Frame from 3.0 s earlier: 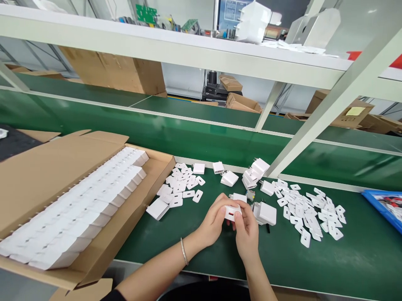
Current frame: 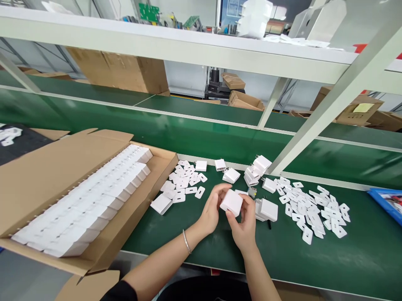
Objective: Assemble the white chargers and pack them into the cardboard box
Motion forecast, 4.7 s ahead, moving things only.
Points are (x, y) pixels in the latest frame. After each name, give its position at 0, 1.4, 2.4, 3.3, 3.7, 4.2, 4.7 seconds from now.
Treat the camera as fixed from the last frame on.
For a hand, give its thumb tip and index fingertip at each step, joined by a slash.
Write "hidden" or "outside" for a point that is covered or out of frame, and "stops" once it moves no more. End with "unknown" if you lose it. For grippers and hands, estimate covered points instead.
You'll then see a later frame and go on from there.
white USB charger: (231, 202) (239, 205) (239, 201) (238, 202) (238, 198) (205, 176) (222, 188)
white slotted end cap: (227, 210) (237, 214) (239, 206) (239, 204) (250, 206) (229, 217) hidden
left hand: (218, 191)/(231, 189) (234, 208)/(238, 194) (235, 204)/(236, 192) (234, 200)/(235, 192) (233, 195)/(236, 189) (199, 179)/(202, 173) (216, 186)/(221, 183)
right hand: (229, 209)/(238, 196) (242, 213)/(243, 197) (244, 207)/(245, 191) (239, 207)/(242, 198) (249, 206)/(246, 203) (233, 214)/(227, 204) (292, 203)/(286, 198)

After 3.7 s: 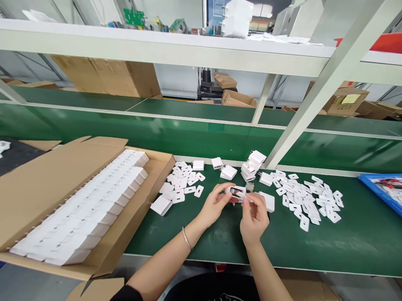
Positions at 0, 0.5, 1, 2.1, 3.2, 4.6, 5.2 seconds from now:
white USB charger: (236, 192) (203, 173) (222, 184) (236, 193) (232, 200) (161, 156) (143, 163)
white slotted end cap: (247, 198) (228, 211) hidden hidden hidden hidden hidden
white slotted end cap: hidden hidden (290, 191) (236, 197) (230, 206) hidden hidden
left hand: (230, 190)/(233, 184) (197, 177)/(199, 171) (213, 182)/(218, 180) (226, 194)/(234, 187) (227, 202)/(232, 199) (164, 155)/(159, 152) (149, 166)/(144, 163)
right hand: (246, 199)/(243, 196) (232, 208)/(225, 199) (289, 194)/(283, 190) (238, 198)/(235, 191) (231, 204)/(229, 195) (291, 212)/(294, 207) (278, 191)/(278, 185)

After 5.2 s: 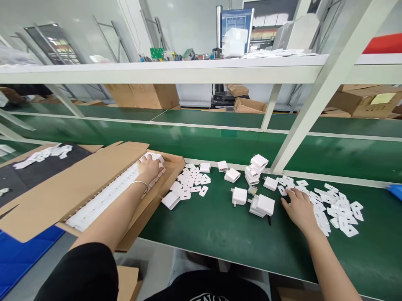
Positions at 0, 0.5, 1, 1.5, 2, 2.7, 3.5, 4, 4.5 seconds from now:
white USB charger: (232, 174) (232, 174) (233, 173) (234, 194) (234, 205) (230, 202) (225, 204) (228, 205) (228, 211)
white slotted end cap: hidden (280, 194) (279, 196) (278, 192) (236, 206) (243, 206) (235, 205) (229, 205) (228, 216)
left hand: (162, 167)/(159, 164) (225, 175)/(227, 165) (228, 170)/(236, 169) (227, 184)/(242, 189) (229, 192)/(241, 205) (229, 194)/(237, 202) (221, 189)/(230, 202) (225, 200)/(236, 202) (223, 211)/(236, 204)
right hand: (283, 196)/(284, 191) (279, 194)/(280, 193) (280, 196)/(280, 193) (281, 196)/(276, 187) (240, 211)/(234, 195) (247, 210)/(238, 198) (239, 209)/(230, 195) (233, 209)/(228, 192) (232, 207)/(225, 198)

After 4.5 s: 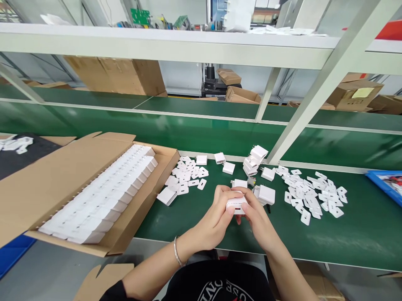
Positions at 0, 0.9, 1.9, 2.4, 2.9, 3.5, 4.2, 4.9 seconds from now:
white USB charger: (236, 205) (234, 204) (233, 202) (233, 202) (226, 200) (157, 151) (151, 151) (161, 158)
white slotted end cap: (237, 210) (234, 205) (232, 212) (229, 212) (224, 210) hidden hidden hidden
left hand: (232, 206)/(244, 197) (232, 200)/(242, 198) (228, 203)/(232, 195) (217, 200)/(228, 189) (219, 205)/(221, 192) (162, 155)/(158, 147) (157, 154)/(153, 151) (242, 194)/(246, 179)
right hand: (240, 201)/(231, 192) (238, 199)/(232, 195) (230, 206)/(231, 197) (229, 208)/(234, 191) (226, 209)/(227, 192) (242, 223)/(240, 209) (292, 207)/(290, 204) (280, 213)/(277, 210)

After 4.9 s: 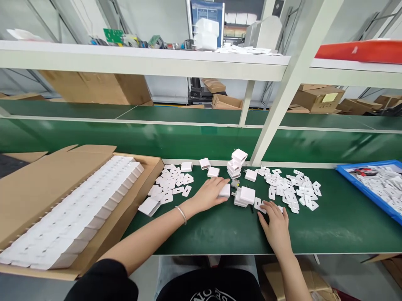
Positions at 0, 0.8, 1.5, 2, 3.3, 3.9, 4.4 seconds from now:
white USB charger: (224, 191) (215, 214) (215, 220) (214, 222) (210, 215) stops
white slotted end cap: hidden (277, 209) (222, 223) (216, 224) stops
left hand: (225, 196)/(229, 181) (214, 220)/(227, 203) (212, 224)/(223, 217) (210, 224)/(219, 216) (206, 220)/(214, 206) (209, 220)/(220, 214) (209, 217)/(220, 213)
right hand: (261, 211)/(260, 208) (269, 203)/(271, 201) (229, 226)/(219, 215) (225, 213)/(217, 210) (217, 216)/(213, 206) (215, 217)/(214, 208) (219, 214)/(214, 209)

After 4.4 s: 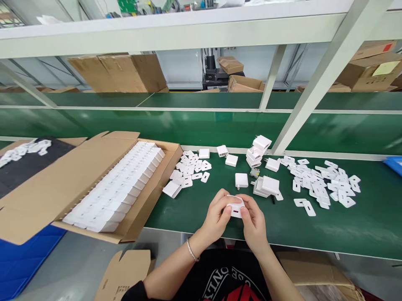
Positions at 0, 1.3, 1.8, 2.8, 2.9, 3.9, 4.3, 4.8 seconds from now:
white USB charger: (236, 207) (221, 203) (162, 149) (158, 146) (158, 146) (167, 147) stops
white USB charger: (241, 180) (241, 180) (241, 180) (241, 180) (241, 180) (241, 182) (235, 183) (245, 197)
white slotted end cap: (236, 212) (223, 213) hidden hidden hidden hidden hidden hidden
white slotted end cap: (300, 202) (300, 202) (300, 202) (300, 202) (300, 202) (295, 205) (287, 205) (284, 210)
white slotted end cap: (310, 209) (310, 209) (310, 209) (310, 209) (310, 209) (301, 208) stops
left hand: (232, 206)/(242, 203) (216, 207)/(222, 193) (167, 153)/(161, 142) (165, 148)/(144, 140) (165, 148)/(145, 141) (238, 189)/(244, 186) (236, 189)/(236, 178) (250, 202)/(245, 187)
right hand: (241, 204)/(235, 198) (224, 211)/(223, 193) (229, 207)/(231, 193) (230, 204)/(228, 197) (230, 203)/(228, 197) (297, 209)/(292, 201) (286, 208)/(294, 206) (291, 215)/(289, 214)

